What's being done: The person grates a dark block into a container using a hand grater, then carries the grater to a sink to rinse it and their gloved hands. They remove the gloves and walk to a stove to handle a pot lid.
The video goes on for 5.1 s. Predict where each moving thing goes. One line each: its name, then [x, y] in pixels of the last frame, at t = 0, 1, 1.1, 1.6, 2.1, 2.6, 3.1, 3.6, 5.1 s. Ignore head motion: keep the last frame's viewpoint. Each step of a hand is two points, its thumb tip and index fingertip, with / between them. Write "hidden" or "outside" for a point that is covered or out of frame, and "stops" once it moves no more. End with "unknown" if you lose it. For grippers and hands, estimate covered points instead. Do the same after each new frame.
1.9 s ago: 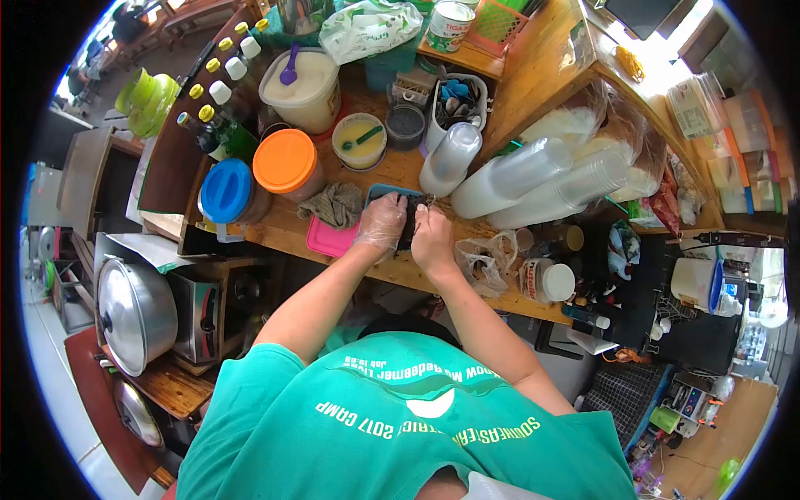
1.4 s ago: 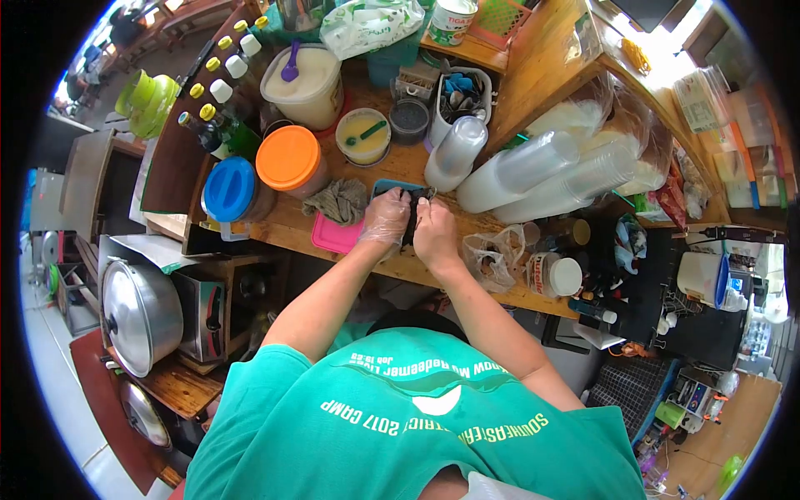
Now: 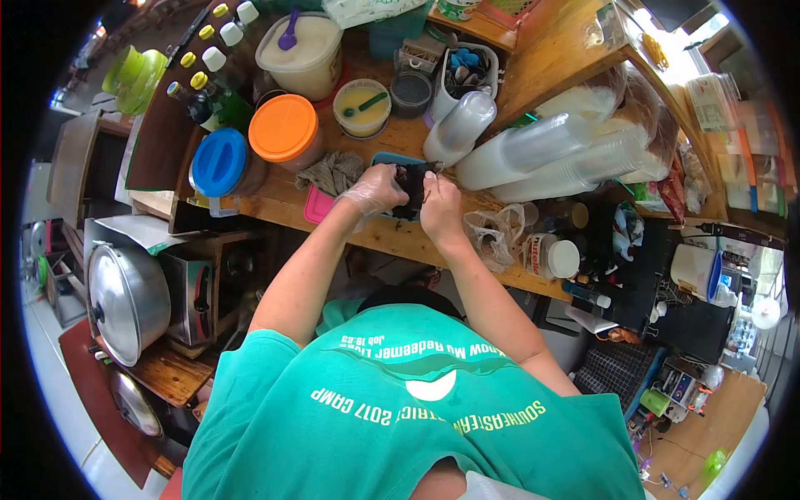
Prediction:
dark jelly block: [402, 176] [409, 173] [408, 171] [408, 175] [405, 171] [411, 176] [405, 168] [399, 161] [398, 154]
left hand: [404, 195]/[404, 177] [402, 172]/[395, 169] [405, 169]/[394, 163] [399, 173]/[395, 167] [399, 182]/[410, 156] [403, 187]/[420, 170] [405, 178]/[414, 160] [417, 155]/[410, 154] [415, 149]/[412, 157]

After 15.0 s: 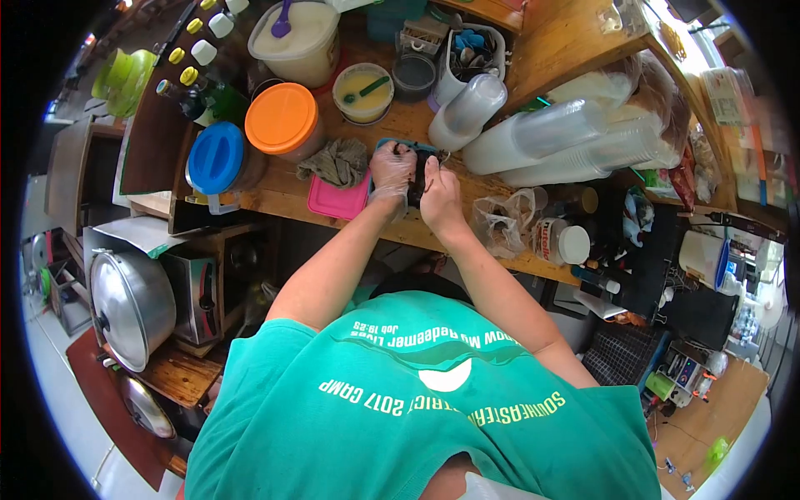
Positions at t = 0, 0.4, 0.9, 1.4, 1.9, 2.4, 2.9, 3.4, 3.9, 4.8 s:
left hand: [411, 144]/[407, 151] [409, 148]/[404, 154] [416, 147]/[407, 147] [408, 148]/[402, 146] [415, 146]/[407, 144] [407, 144]/[402, 143] [412, 166]/[408, 154] [403, 163]/[410, 151] [409, 150]/[405, 142] [402, 150]/[393, 144]

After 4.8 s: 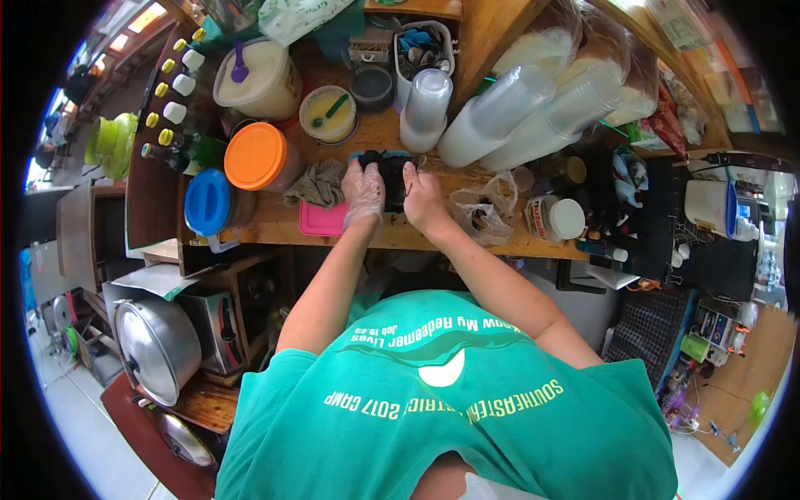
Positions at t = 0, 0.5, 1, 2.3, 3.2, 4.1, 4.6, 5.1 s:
left hand: [371, 161]/[364, 156] [378, 162]/[371, 158] [393, 156]/[380, 156] [392, 145]/[387, 161] [395, 156]/[399, 154] [392, 166]/[390, 164] [396, 165]/[396, 165] [392, 166]/[388, 161]
right hand: [409, 160]/[406, 188] [408, 161]/[407, 192] [407, 157]/[411, 188] [406, 157]/[411, 188] [401, 157]/[397, 180] [394, 160]/[390, 180] stops

